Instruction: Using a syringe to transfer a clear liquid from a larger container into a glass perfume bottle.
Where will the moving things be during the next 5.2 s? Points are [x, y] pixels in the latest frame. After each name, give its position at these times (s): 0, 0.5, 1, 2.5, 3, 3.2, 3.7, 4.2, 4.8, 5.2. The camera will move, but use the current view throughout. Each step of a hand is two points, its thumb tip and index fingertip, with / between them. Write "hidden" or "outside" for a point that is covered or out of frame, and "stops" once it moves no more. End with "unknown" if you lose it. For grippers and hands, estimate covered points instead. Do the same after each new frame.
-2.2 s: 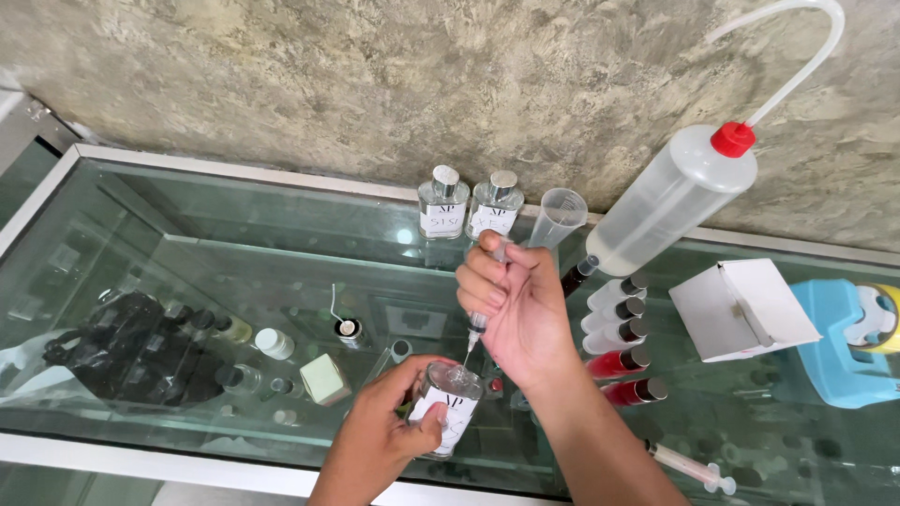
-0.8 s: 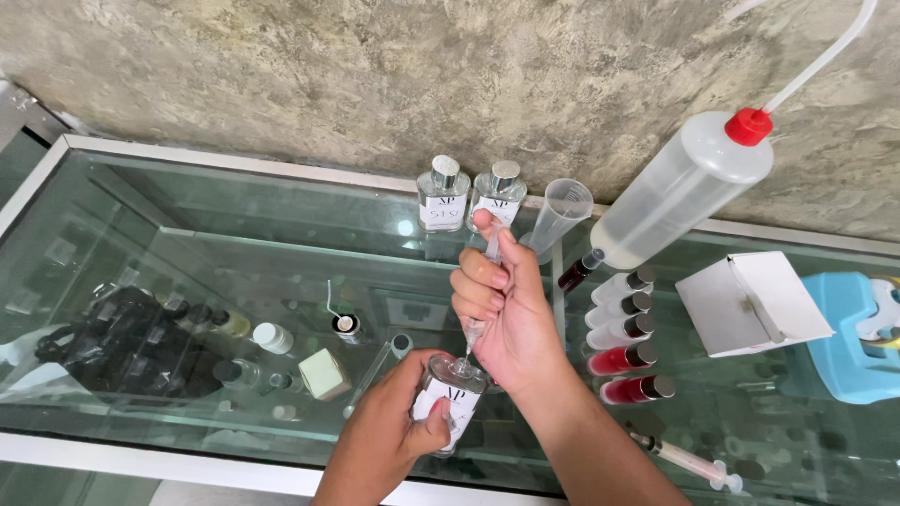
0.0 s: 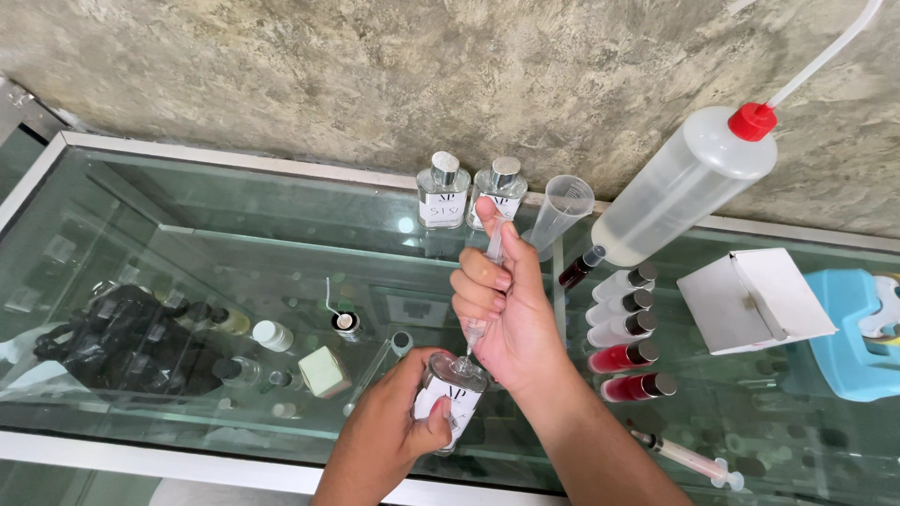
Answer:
clear plastic syringe with needle: [487, 278] [492, 279] [492, 289] [499, 285] [496, 287] [497, 288] [505, 288] [512, 284] [519, 285] [518, 286]
right hand: [504, 228]/[483, 209] [514, 229]/[490, 246] [508, 234]/[512, 254] [533, 224]/[507, 235] [527, 224]/[507, 210] [530, 227]/[518, 221] [544, 224]/[531, 228] [557, 220]/[539, 227] [570, 216]/[547, 223] [569, 219]/[546, 226]

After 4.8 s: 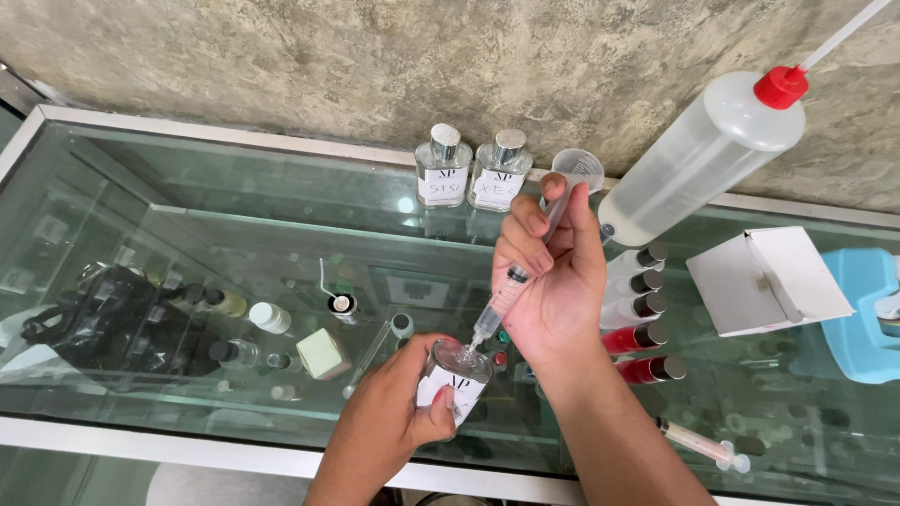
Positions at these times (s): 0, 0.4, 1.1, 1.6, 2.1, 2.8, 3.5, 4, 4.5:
clear plastic syringe with needle: [523, 266] [523, 267] [527, 262] [543, 266] [547, 265] [544, 267] [528, 255] [528, 258] [541, 259]
right hand: [579, 192]/[555, 199] [578, 194]/[553, 203] [587, 194]/[541, 183] [630, 185]/[567, 230] [635, 186]/[583, 230] [623, 189]/[580, 239] [573, 194]/[527, 186] [570, 203]/[538, 198] [612, 181]/[568, 177]

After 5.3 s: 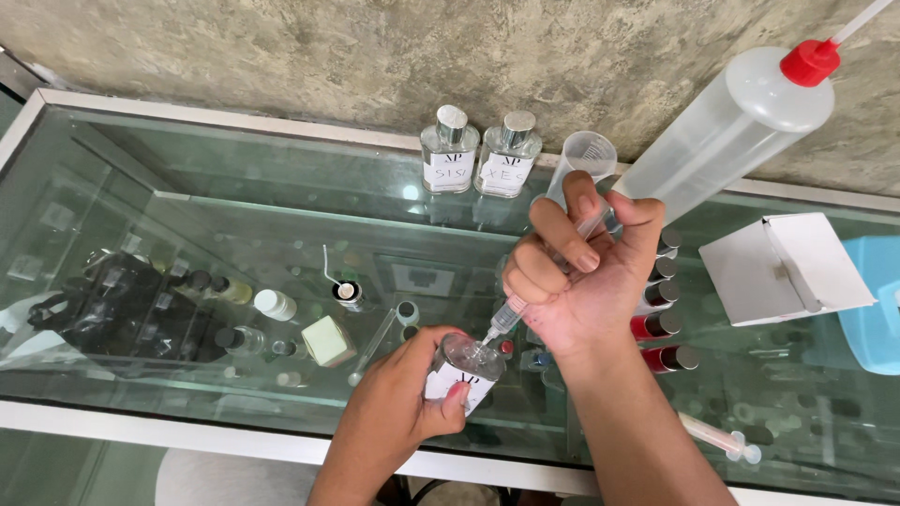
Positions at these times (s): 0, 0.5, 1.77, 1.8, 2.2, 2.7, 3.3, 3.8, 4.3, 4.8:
clear plastic syringe with needle: [547, 271] [536, 280] [508, 254] [508, 254] [511, 252] [515, 250] [520, 251] [524, 258] [530, 263] [530, 265]
right hand: [612, 204]/[594, 223] [575, 226]/[585, 203] [530, 196]/[519, 202] [531, 195]/[519, 201] [538, 192]/[523, 191] [546, 189]/[521, 180] [552, 189]/[519, 200] [567, 193]/[558, 187] [580, 207]/[580, 215] [583, 208]/[584, 220]

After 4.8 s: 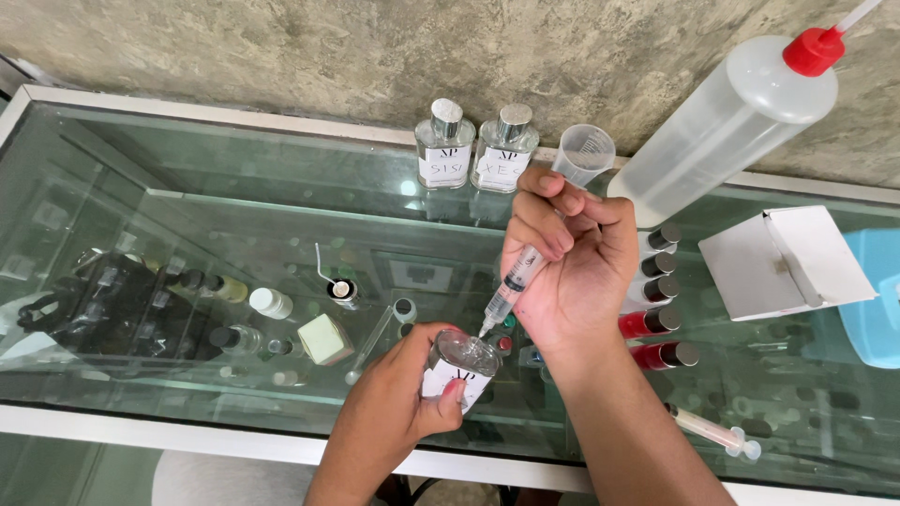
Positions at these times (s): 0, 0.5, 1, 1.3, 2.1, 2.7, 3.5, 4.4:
right hand: [581, 203]/[582, 216] [583, 200]/[583, 215] [584, 197]/[584, 217] [584, 197]/[584, 216] [584, 194]/[577, 214] [588, 193]/[580, 213] [591, 191]/[579, 208] [582, 186]/[581, 196]

